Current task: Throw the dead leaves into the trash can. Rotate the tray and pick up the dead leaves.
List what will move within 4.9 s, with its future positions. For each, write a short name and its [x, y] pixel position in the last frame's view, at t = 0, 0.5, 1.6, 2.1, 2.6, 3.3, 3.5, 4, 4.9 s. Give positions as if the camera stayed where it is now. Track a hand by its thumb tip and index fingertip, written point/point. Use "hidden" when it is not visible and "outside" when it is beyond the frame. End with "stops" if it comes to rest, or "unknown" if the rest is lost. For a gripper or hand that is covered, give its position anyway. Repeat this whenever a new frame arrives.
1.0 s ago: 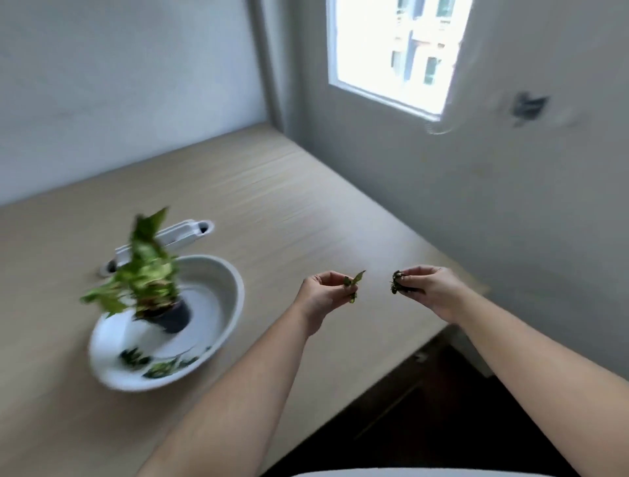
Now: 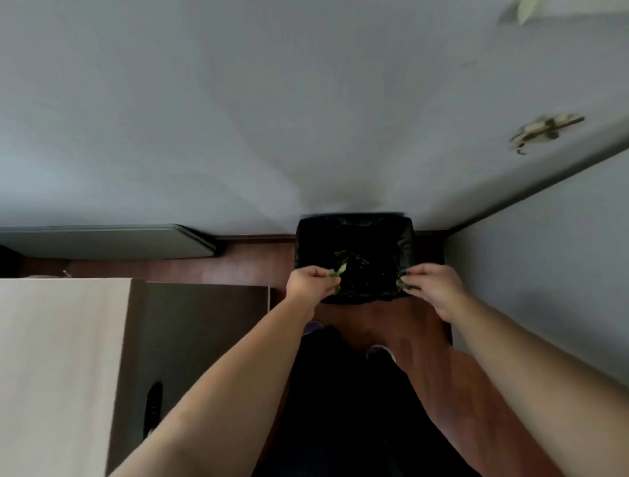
long withered green leaves: outside outside outside outside outside outside outside [154, 389] [339, 258]
small dark leaf scraps: outside outside outside outside outside outside outside [267, 307] hidden
left hand: [338, 282]/[332, 279] [323, 255]/[314, 256] outside outside outside outside outside [167, 368]/[138, 383] [336, 247]/[324, 253]
right hand: [400, 282]/[401, 277] [402, 249]/[401, 250] outside outside outside outside outside [286, 295]/[276, 298] [400, 260]/[404, 246]

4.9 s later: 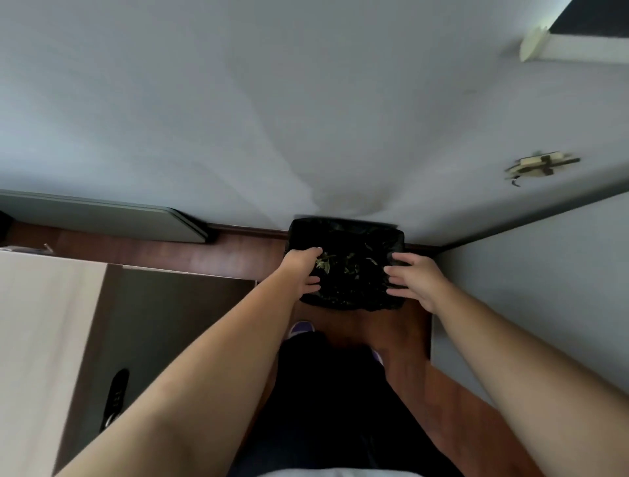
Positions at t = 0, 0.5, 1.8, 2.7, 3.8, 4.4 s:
left hand: [322, 252]/[310, 256] [233, 294]/[232, 280] outside outside outside outside
right hand: [384, 273]/[390, 259] [329, 255]/[323, 253] outside outside outside outside

